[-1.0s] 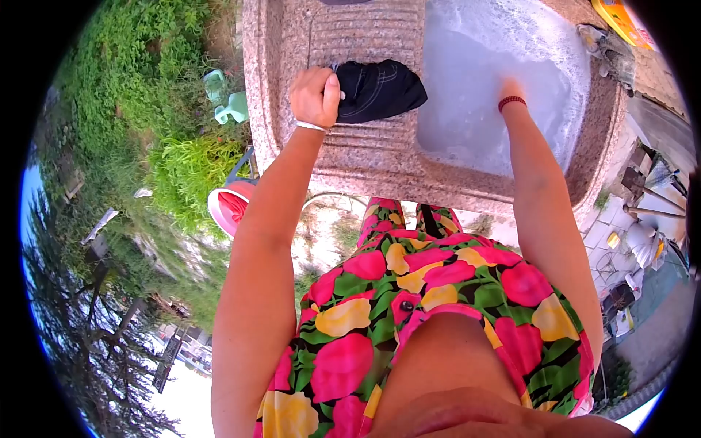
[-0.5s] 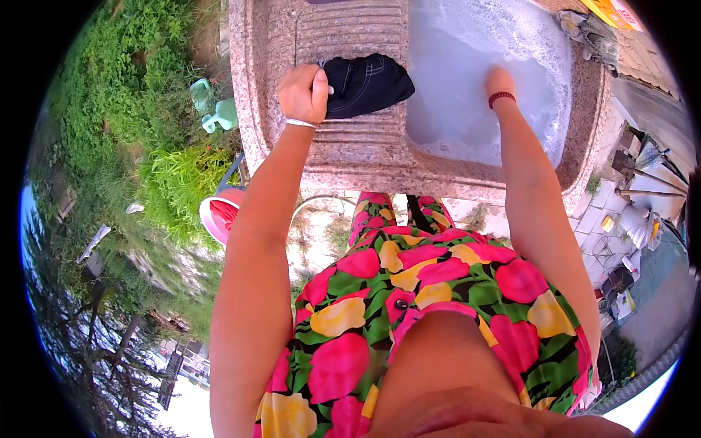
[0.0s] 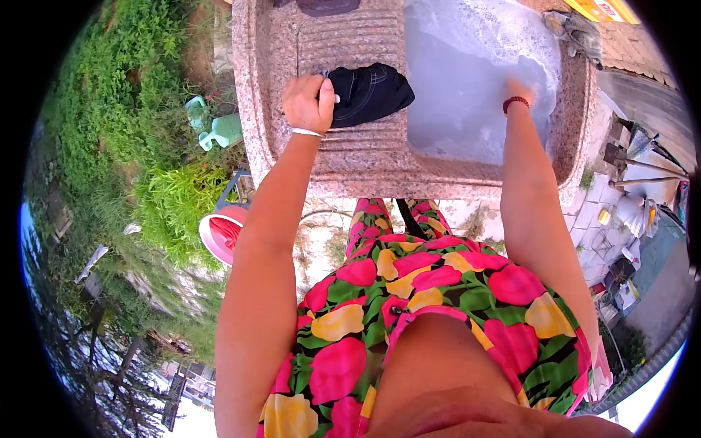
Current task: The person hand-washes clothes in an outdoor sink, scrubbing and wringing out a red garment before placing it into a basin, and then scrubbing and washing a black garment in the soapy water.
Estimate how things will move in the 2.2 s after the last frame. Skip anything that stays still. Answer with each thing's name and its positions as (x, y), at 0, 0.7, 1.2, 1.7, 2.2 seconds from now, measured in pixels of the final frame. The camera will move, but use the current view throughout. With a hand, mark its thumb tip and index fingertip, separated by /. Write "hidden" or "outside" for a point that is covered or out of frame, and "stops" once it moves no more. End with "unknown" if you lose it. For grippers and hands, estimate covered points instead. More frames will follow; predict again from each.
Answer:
black garment with white stitching: (367, 94) (365, 95) (374, 131) stops
left hand: (329, 82)/(325, 87) (331, 80)/(326, 85) (336, 107)/(329, 115) (334, 121)/(333, 134) (332, 122)/(329, 118)
right hand: (507, 75)/(514, 79) (387, 89)/(394, 67) (456, 91)/(453, 92) (492, 77)/(492, 75) (493, 74)/(493, 70)

